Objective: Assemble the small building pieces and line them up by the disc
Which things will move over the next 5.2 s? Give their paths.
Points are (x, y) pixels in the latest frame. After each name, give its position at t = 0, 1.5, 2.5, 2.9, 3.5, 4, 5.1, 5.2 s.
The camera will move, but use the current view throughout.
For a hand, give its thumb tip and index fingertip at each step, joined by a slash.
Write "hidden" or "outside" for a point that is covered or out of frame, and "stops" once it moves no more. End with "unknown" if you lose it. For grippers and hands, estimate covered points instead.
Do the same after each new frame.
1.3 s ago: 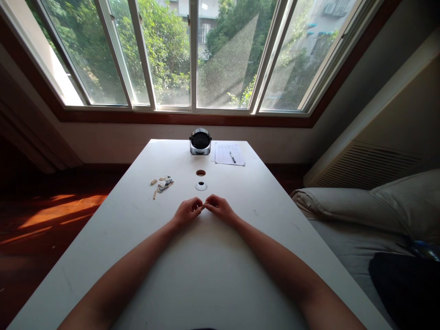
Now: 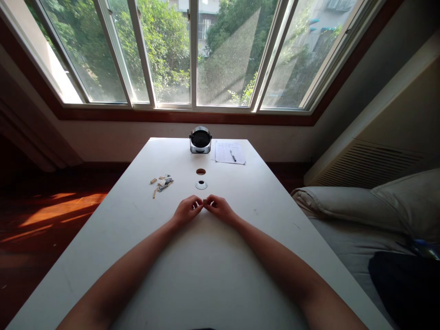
tan studded building strip: (203, 203) (201, 201) (214, 180) (211, 171) stops
left hand: (203, 206)/(202, 207) (199, 200)/(199, 200) (198, 203)/(199, 195) (198, 205)/(201, 195) (199, 205)/(202, 195) (199, 204)/(202, 195) (191, 197)/(194, 194) (178, 190)/(180, 188)
right hand: (205, 205)/(207, 206) (206, 205)/(205, 202) (217, 180)/(216, 179) (214, 171)/(214, 171) (210, 174)/(211, 171) stops

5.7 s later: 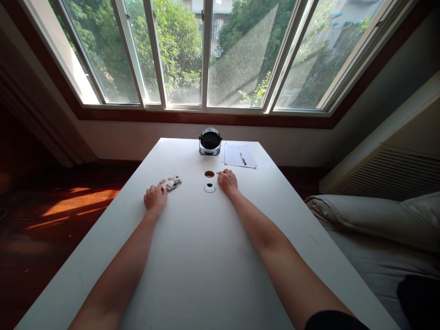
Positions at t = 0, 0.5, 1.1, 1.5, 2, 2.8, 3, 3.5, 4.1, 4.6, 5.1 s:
tan studded building strip: (166, 189) (169, 184) (194, 192) (204, 186) (207, 188) stops
left hand: (166, 190)/(164, 191) (172, 188)/(172, 188) (195, 192)/(193, 191) (203, 188)/(202, 188) (204, 192)/(206, 191) stops
right hand: (219, 176)/(219, 173) (220, 176)/(219, 172) (211, 190)/(209, 193) (211, 189)/(209, 191) (211, 190)/(211, 192) (211, 191)/(211, 190) (212, 189)/(212, 192) (211, 192)/(211, 191) stops

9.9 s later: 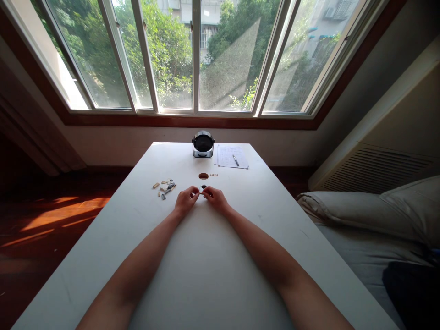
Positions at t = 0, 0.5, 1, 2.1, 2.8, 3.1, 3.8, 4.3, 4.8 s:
tan studded building strip: (201, 193) (201, 193) (201, 193) (201, 192) (210, 181) (211, 177) stops
right hand: (205, 194)/(203, 194) (204, 194)/(203, 193) (204, 194)/(203, 194) (204, 194)/(204, 194) (214, 181)/(213, 182) (216, 178)/(215, 177) (214, 181)/(213, 178) stops

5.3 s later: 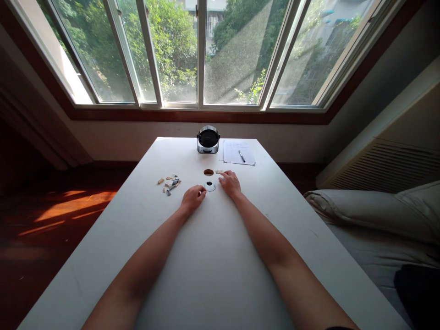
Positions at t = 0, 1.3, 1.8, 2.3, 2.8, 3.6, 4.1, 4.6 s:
left hand: (204, 192)/(206, 193) (193, 189)/(193, 188) (195, 190)/(196, 190) (197, 189)/(199, 189) stops
right hand: (221, 177)/(220, 174) (212, 183)/(210, 183) (207, 186)/(205, 187) stops

